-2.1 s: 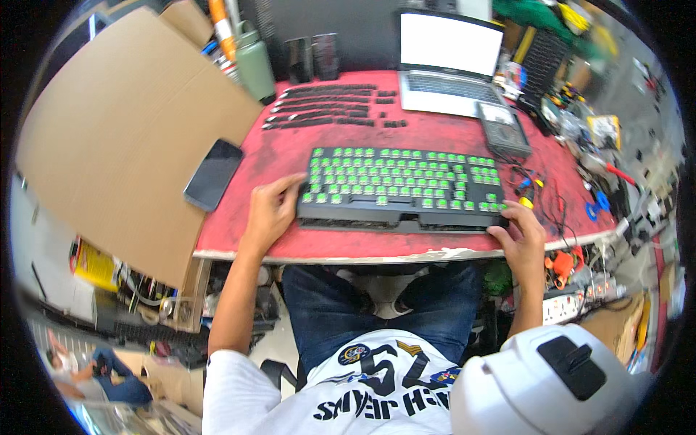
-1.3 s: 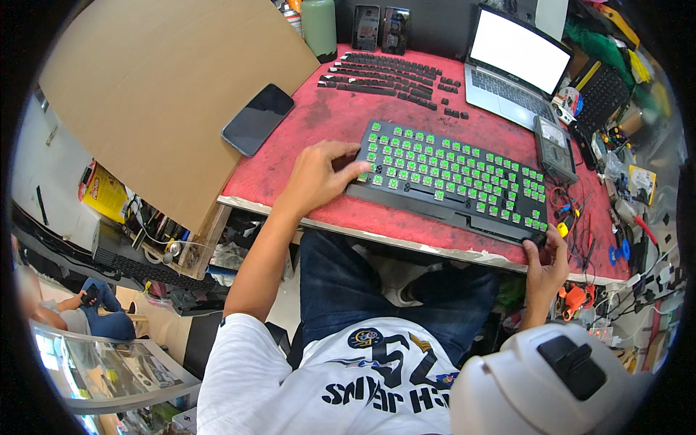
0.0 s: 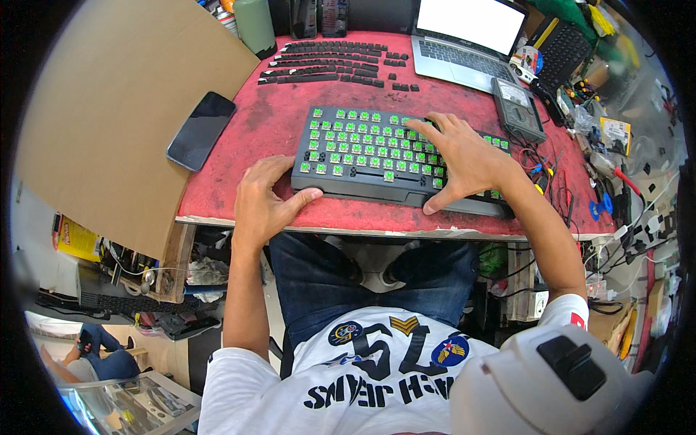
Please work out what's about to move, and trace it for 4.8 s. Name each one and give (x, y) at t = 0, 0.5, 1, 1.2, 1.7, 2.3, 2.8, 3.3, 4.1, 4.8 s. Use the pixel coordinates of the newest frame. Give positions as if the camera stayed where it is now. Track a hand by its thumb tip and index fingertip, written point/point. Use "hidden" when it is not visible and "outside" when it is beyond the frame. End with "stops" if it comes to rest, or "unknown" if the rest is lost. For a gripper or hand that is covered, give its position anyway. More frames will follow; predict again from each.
left hand: (317, 194)/(296, 162) (315, 194)/(297, 159) (323, 197)/(299, 155) (324, 195)/(301, 155) (316, 191)/(298, 162) (315, 118)/(302, 126) (310, 114)/(297, 116) (318, 117)/(301, 115) (314, 104)/(295, 92) (352, 93)/(343, 91)
right hand: (433, 207)/(413, 121) (434, 208)/(418, 124) (440, 204)/(419, 118) (441, 204)/(416, 119) (434, 204)/(413, 119) (512, 162)/(514, 167) (492, 155)/(503, 166) (497, 153)/(507, 161) (490, 158)/(512, 137) (492, 180)/(515, 155)

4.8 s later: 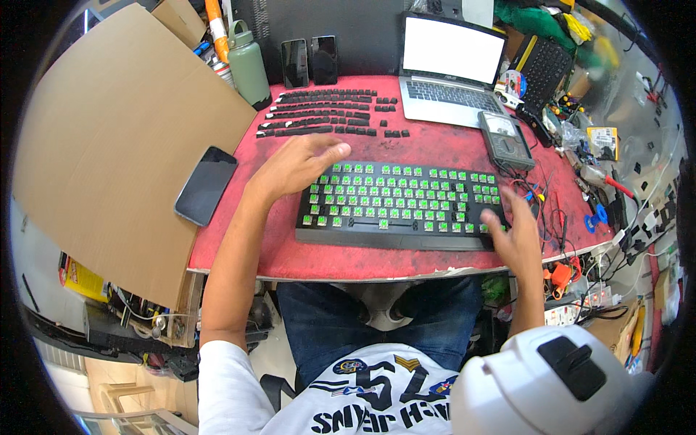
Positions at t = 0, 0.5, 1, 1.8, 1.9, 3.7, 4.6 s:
yellow and black screwdriver: (531, 211) (531, 211) (531, 211) (539, 218) (543, 218) hidden (332, 72)
left hand: (347, 149)/(338, 146) (373, 146)/(375, 141) (364, 147)/(365, 146) (380, 133)/(386, 115) (382, 133)/(388, 115) (357, 138)/(357, 119) (348, 156)/(345, 161)
right hand: (484, 217)/(504, 190) (462, 243)/(494, 199) (475, 229)/(499, 207) (536, 229)/(546, 208) (537, 229)/(549, 209) unknown

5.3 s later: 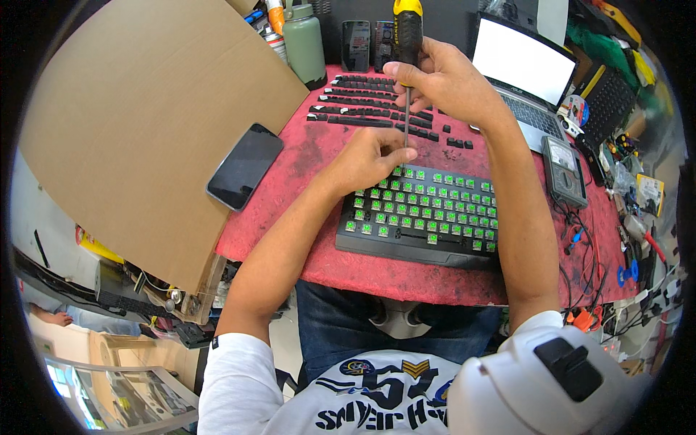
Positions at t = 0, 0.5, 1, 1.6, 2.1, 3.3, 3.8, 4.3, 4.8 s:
yellow and black screwdriver: (408, 74) (415, 82) (416, 85) (414, 87) (420, 93) (412, 89) stops
left hand: (410, 154)/(406, 158) (413, 149)/(412, 156) (411, 152)/(407, 160) (415, 136)/(418, 135) (418, 140)/(423, 136) (419, 138)/(424, 131) (421, 138)/(427, 131) (417, 134)/(424, 126) (418, 135)/(417, 151)
right hand: (384, 70)/(397, 69) (402, 47)/outside (401, 40)/(396, 0) (401, 23)/outside (397, 37)/(396, 5) (392, 33)/outside (389, 36)/(391, 8) (392, 38)/(391, 3) (393, 45)/(391, 7)

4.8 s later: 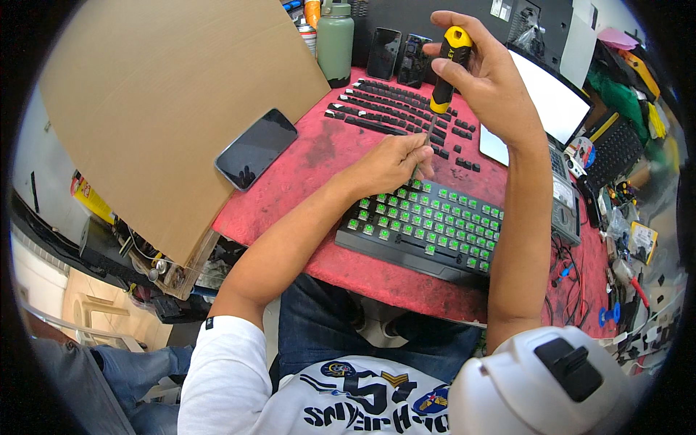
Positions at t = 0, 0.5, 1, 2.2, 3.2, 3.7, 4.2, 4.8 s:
yellow and black screwdriver: (439, 103) (440, 105) (574, 98) (492, 90) (460, 96) (430, 109) (471, 83) (466, 81)
tiny black screw: hidden hidden hidden hidden (384, 168) (381, 162) (379, 155) (379, 154)
left hand: (431, 149)/(427, 164) (428, 151)/(425, 167) (438, 159)/(438, 159) (375, 153)/(372, 157) (379, 175)/(374, 171) (353, 154)/(346, 153) (378, 162)/(369, 166) (377, 162)/(375, 162)
right hand: (428, 59)/(432, 24) (429, 67)/(440, 17) (597, 54)/(609, 31) (536, 24)/(535, 16) (495, 26)/(494, 17) (453, 39)/(457, 31) (506, 21)/(512, 16) (502, 17)/(506, 13)

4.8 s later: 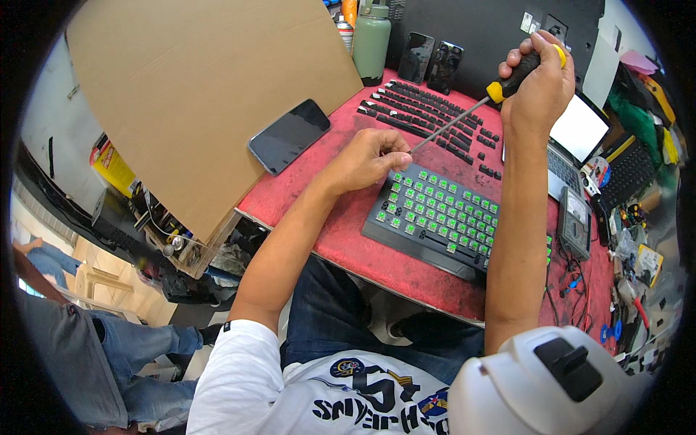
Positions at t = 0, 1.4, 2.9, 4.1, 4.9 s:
yellow and black screwdriver: (497, 91) (418, 96) (428, 100) stops
left hand: (406, 161)/(403, 161) (410, 171)/(401, 170) (417, 157)/(413, 160) (418, 159)/(406, 163) (432, 120)/(433, 137)
right hand: (534, 36)/(537, 33) (410, 38)/(409, 17) (419, 46)/(431, 22) (424, 43)/(428, 20) (417, 49)/(425, 24)

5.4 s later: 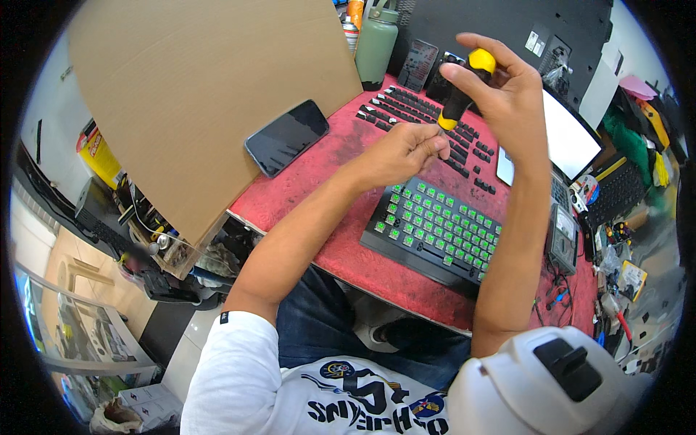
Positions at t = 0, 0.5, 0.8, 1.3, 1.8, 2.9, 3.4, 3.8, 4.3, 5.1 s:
left hand: (444, 140)/(438, 160) (444, 144)/(448, 156) (443, 143)/(455, 139) (444, 149)/(458, 144) (445, 149)/(457, 149) (440, 143)/(446, 150) (445, 141)/(431, 163) (447, 143)/(432, 165) (443, 145)/(427, 167) (430, 146)/(417, 167)
right hand: (447, 67)/(455, 42) (440, 67)/(449, 38) (447, 72)/(455, 38) (453, 72)/(458, 38) (450, 71)/(459, 39) (445, 74)/(464, 35) (445, 77)/(455, 34) (448, 78)/(461, 38) (449, 85)/(457, 35) (439, 99)/(468, 47)

